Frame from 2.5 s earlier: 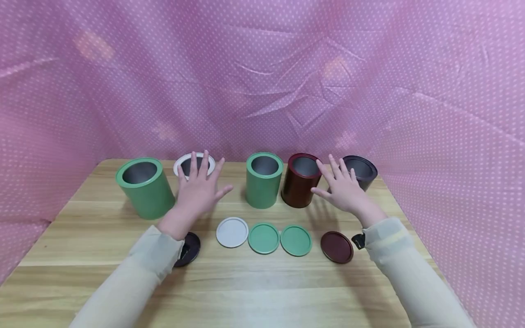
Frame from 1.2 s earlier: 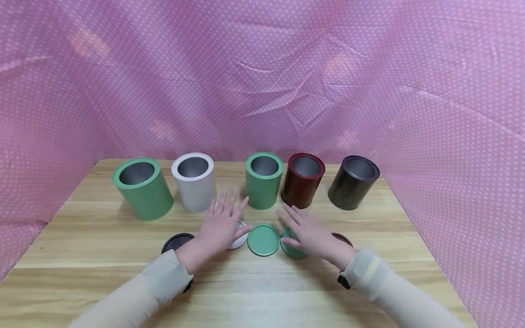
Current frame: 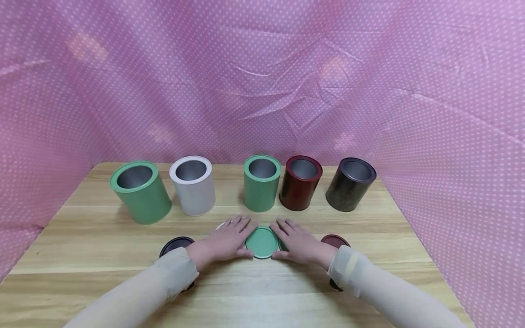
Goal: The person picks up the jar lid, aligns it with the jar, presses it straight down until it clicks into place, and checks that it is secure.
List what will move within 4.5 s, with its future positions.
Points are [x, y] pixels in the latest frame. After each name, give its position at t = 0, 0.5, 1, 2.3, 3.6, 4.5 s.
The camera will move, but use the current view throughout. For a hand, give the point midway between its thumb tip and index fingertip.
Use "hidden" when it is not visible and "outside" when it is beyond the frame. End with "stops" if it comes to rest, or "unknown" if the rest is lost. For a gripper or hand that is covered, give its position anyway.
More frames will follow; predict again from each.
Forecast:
green round lid: [262, 242] [262, 242] [261, 242] [257, 236] [231, 217] [177, 188]
left hand: [254, 237] [252, 238] [251, 239] [246, 233] [220, 217] [166, 190]
right hand: [268, 239] [266, 240] [264, 240] [260, 236] [236, 214] [190, 185]

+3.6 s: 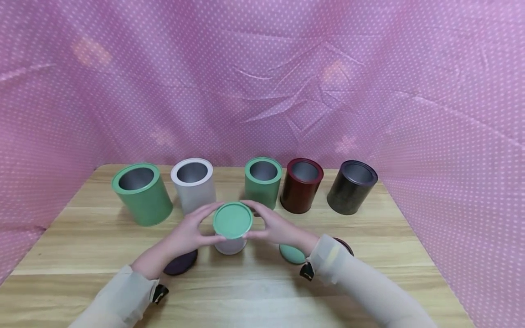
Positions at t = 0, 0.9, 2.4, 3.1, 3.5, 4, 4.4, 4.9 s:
green round lid: [233, 220] [179, 191] [140, 178] [134, 174] [134, 169] [136, 173] [138, 175] [138, 177]
left hand: [221, 220] [167, 193] [127, 179] [122, 176] [121, 172] [124, 174] stops
right hand: [238, 217] [192, 188] [146, 176] [136, 173] [137, 172] [140, 176] stops

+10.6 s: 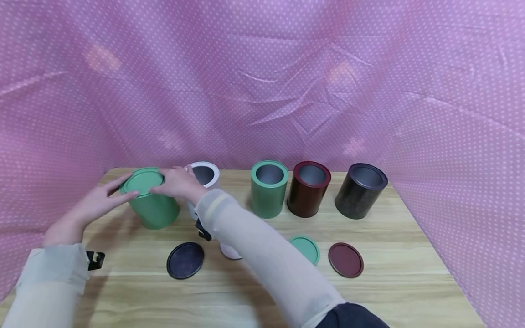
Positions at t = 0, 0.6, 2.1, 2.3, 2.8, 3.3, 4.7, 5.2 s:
left hand: [132, 181] [132, 180] [175, 186] [183, 192] [199, 202] [211, 216] [233, 247] [233, 250]
right hand: [150, 179] [153, 176] [208, 180] [218, 186] [225, 211] [233, 223] unknown

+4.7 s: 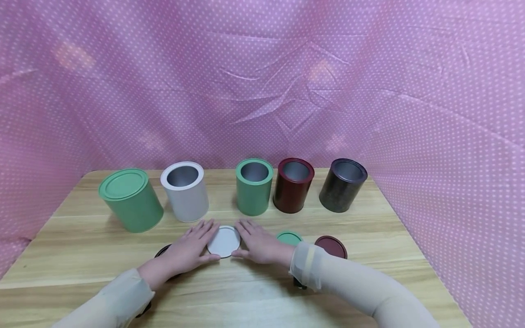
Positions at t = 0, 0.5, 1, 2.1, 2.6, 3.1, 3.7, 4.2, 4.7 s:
white round lid: [223, 241] [223, 241] [223, 241] [222, 240] [223, 240] [223, 238] [220, 235] [217, 225] [208, 212]

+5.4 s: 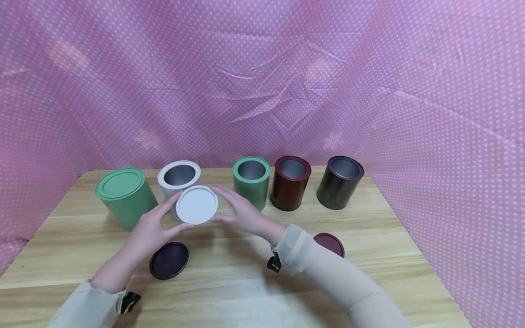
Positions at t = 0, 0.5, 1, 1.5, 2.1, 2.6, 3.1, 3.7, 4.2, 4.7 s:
white round lid: [197, 205] [193, 202] [188, 190] [184, 177] stops
left hand: [183, 208] [179, 204] [175, 193] [169, 179] stops
right hand: [207, 202] [204, 199] [198, 188] [192, 175] [193, 174] [191, 172] stops

